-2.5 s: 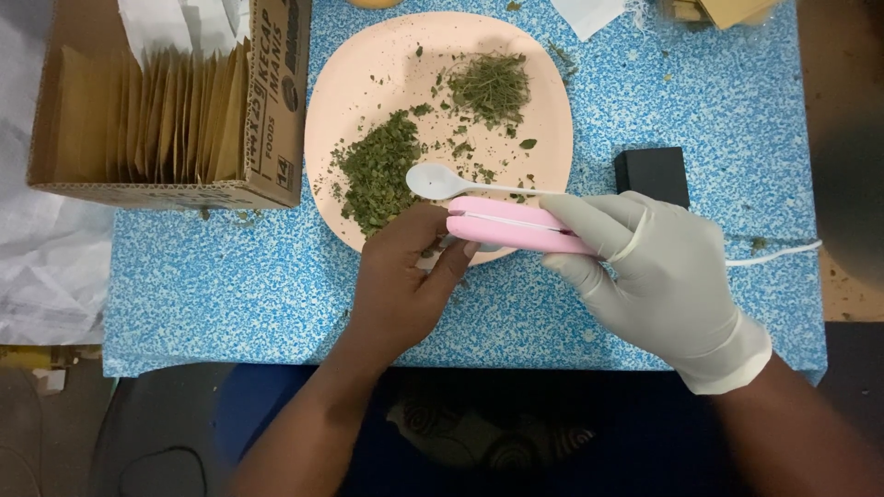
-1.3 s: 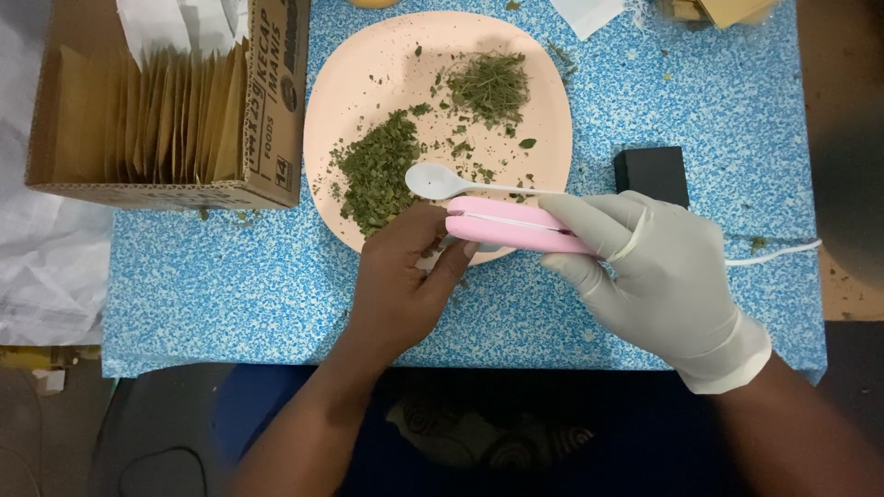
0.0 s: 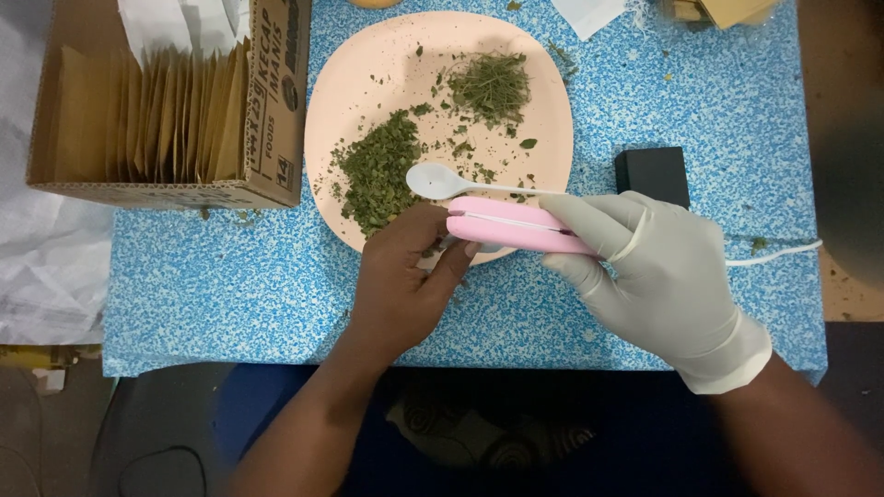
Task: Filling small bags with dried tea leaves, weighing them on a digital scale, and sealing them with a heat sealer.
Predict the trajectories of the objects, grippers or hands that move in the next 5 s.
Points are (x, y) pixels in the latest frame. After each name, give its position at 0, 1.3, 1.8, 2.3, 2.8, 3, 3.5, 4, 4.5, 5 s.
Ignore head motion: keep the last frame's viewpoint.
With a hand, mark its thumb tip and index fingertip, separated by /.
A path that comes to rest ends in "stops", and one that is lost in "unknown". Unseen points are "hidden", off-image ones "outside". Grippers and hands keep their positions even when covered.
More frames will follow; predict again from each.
pink heat sealer: (536, 228) (536, 227) (536, 227) (551, 232) (743, 98) (732, 115) (751, 129) stops
white filled tea bag: (489, 247) (490, 248) (489, 248) (491, 225) (476, 212) (476, 213) (480, 221) (457, 226) (439, 218) (440, 231)
left hand: (471, 240)/(473, 223) (471, 241)/(475, 217) (470, 240)/(472, 221) (466, 241)/(472, 228) (459, 229)/(465, 207) (457, 232)/(462, 199) (470, 242)/(470, 223) (363, 199)/(354, 172) (347, 205)/(339, 187) (371, 215)/(364, 194)
right hand: (551, 243)/(542, 197) (549, 244)/(544, 197) (549, 244)/(545, 198) (553, 253)/(555, 187) (749, 132)/(766, 91) (733, 141)/(752, 107) (552, 218)/(546, 143) (490, 223)/(491, 151) (479, 207)/(462, 159) (765, 41)/outside

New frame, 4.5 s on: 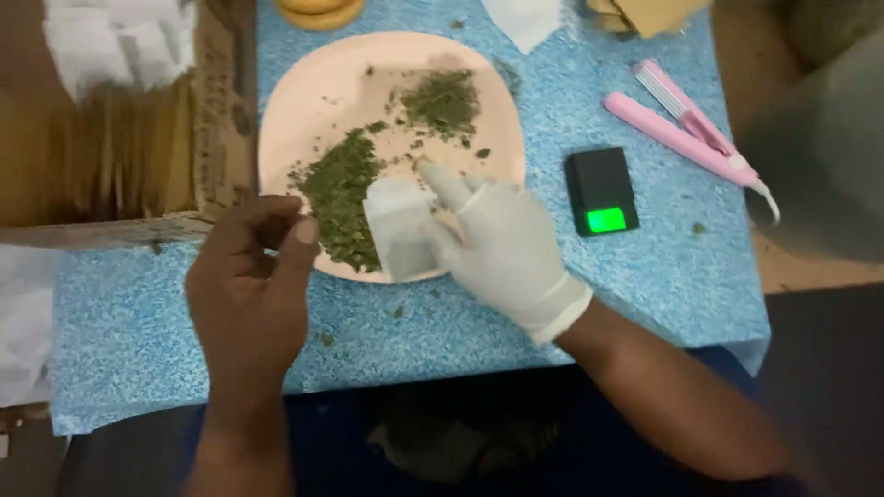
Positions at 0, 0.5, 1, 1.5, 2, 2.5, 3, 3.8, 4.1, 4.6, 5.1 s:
brown paper pouch: (660, 12) (660, 12) (660, 12) outside outside outside hidden (335, 224) (360, 231) (370, 238) (370, 266)
left hand: (308, 227)/(299, 210) (334, 235)/(326, 214) (340, 234)/(334, 220) (335, 231)/(331, 213) (330, 232)/(326, 214) (331, 232)/(327, 214) (331, 220)/(307, 181) (355, 225)/(316, 182) (351, 230)/(314, 199) (406, 238)/(372, 199) (402, 260)/(387, 219)
right hand: (441, 218)/(421, 173) (681, 49)/(676, 8) (635, 67)/(640, 30) (634, 74)/(644, 25) (659, 38)/(667, 27) outside (596, 64)/outside (459, 215)/(480, 130) (461, 216)/(477, 136) (446, 229)/(457, 165) (432, 259)/(442, 222)

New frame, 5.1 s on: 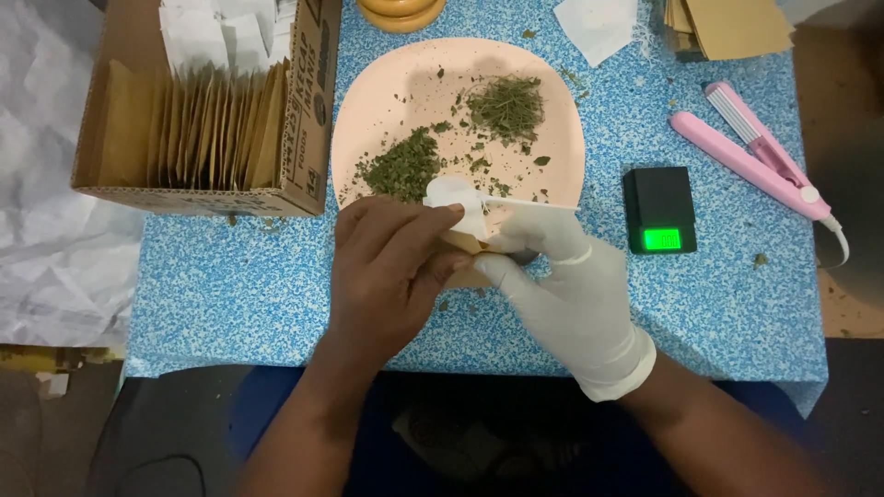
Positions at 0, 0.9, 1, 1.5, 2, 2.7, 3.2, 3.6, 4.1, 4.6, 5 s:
brown paper pouch: (464, 248) (450, 260) (449, 257) (450, 259) (460, 268) (448, 235) (469, 237) (479, 235) (473, 248) (468, 297) (452, 275)
left hand: (466, 253)/(456, 212) (476, 255)/(461, 211) (473, 255)/(460, 202) (465, 263)/(463, 194) (457, 261)/(464, 199) (459, 250)/(446, 185) (435, 244)/(444, 214) (427, 236)/(424, 215) (397, 227)/(408, 227) (443, 314)/(484, 216) (424, 300)/(456, 204)
right hand: (488, 257)/(504, 221) (488, 263)/(487, 261) (483, 264)/(494, 256) (475, 286)/(469, 232) (474, 259)/(482, 269) (451, 277)/(435, 252) (501, 262)/(473, 224) (512, 247)/(487, 225) (494, 272)/(482, 192) (512, 250)/(458, 221) (492, 248)/(478, 220)

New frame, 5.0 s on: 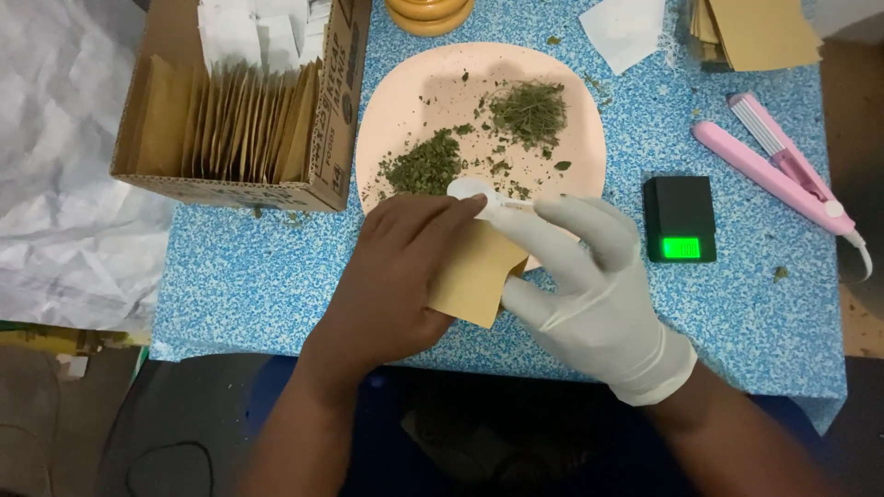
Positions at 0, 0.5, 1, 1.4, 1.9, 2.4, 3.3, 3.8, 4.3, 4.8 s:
brown paper pouch: (472, 273) (475, 270) (469, 277) (484, 251) (497, 242) (494, 255) (489, 291) (473, 324) (450, 299) (449, 296)
left hand: (444, 297)/(480, 204) (448, 300)/(486, 212) (449, 305)/(495, 223) (433, 256)/(459, 207) (421, 241)/(438, 213) (408, 232)/(431, 225) (463, 322)/(492, 220) (471, 344)/(495, 269) (447, 322)/(469, 246) (446, 316)/(467, 247)
right hand: (513, 249)/(502, 220) (522, 242)/(502, 278) (507, 273)/(519, 308) (537, 262)/(549, 291) (534, 273)/(516, 240) (509, 304)/(504, 242) (549, 294)/(565, 312) (509, 322)/(459, 240) (522, 299)/(494, 319) (503, 295)/(485, 312)

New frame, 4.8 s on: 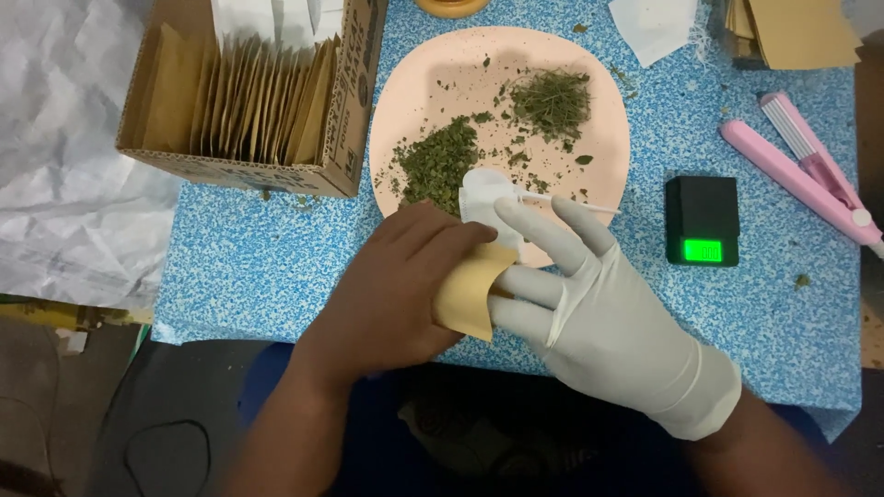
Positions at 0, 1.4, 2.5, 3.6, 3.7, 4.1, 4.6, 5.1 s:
white filled tea bag: (486, 213) (491, 222) (584, 179) (584, 144) (585, 144) (585, 149) (569, 160) (564, 170)
brown paper pouch: (468, 290) (406, 260) (489, 194) (505, 163) (508, 164) (512, 166) (516, 170) (521, 173)
left hand: (463, 310)/(491, 240) (432, 292)/(424, 208) (505, 225)/(483, 145) (493, 194)/(498, 109) (491, 195)/(500, 109) (494, 197)/(504, 110) (498, 197)/(508, 113) (493, 207)/(512, 118)
right hand: (526, 291)/(505, 309) (499, 185)/(498, 194) (640, 152)/(629, 157) (573, 164)/(610, 88) (570, 165)/(617, 88) (568, 172)/(611, 96) (580, 171)/(597, 105) (583, 167)/(599, 107)

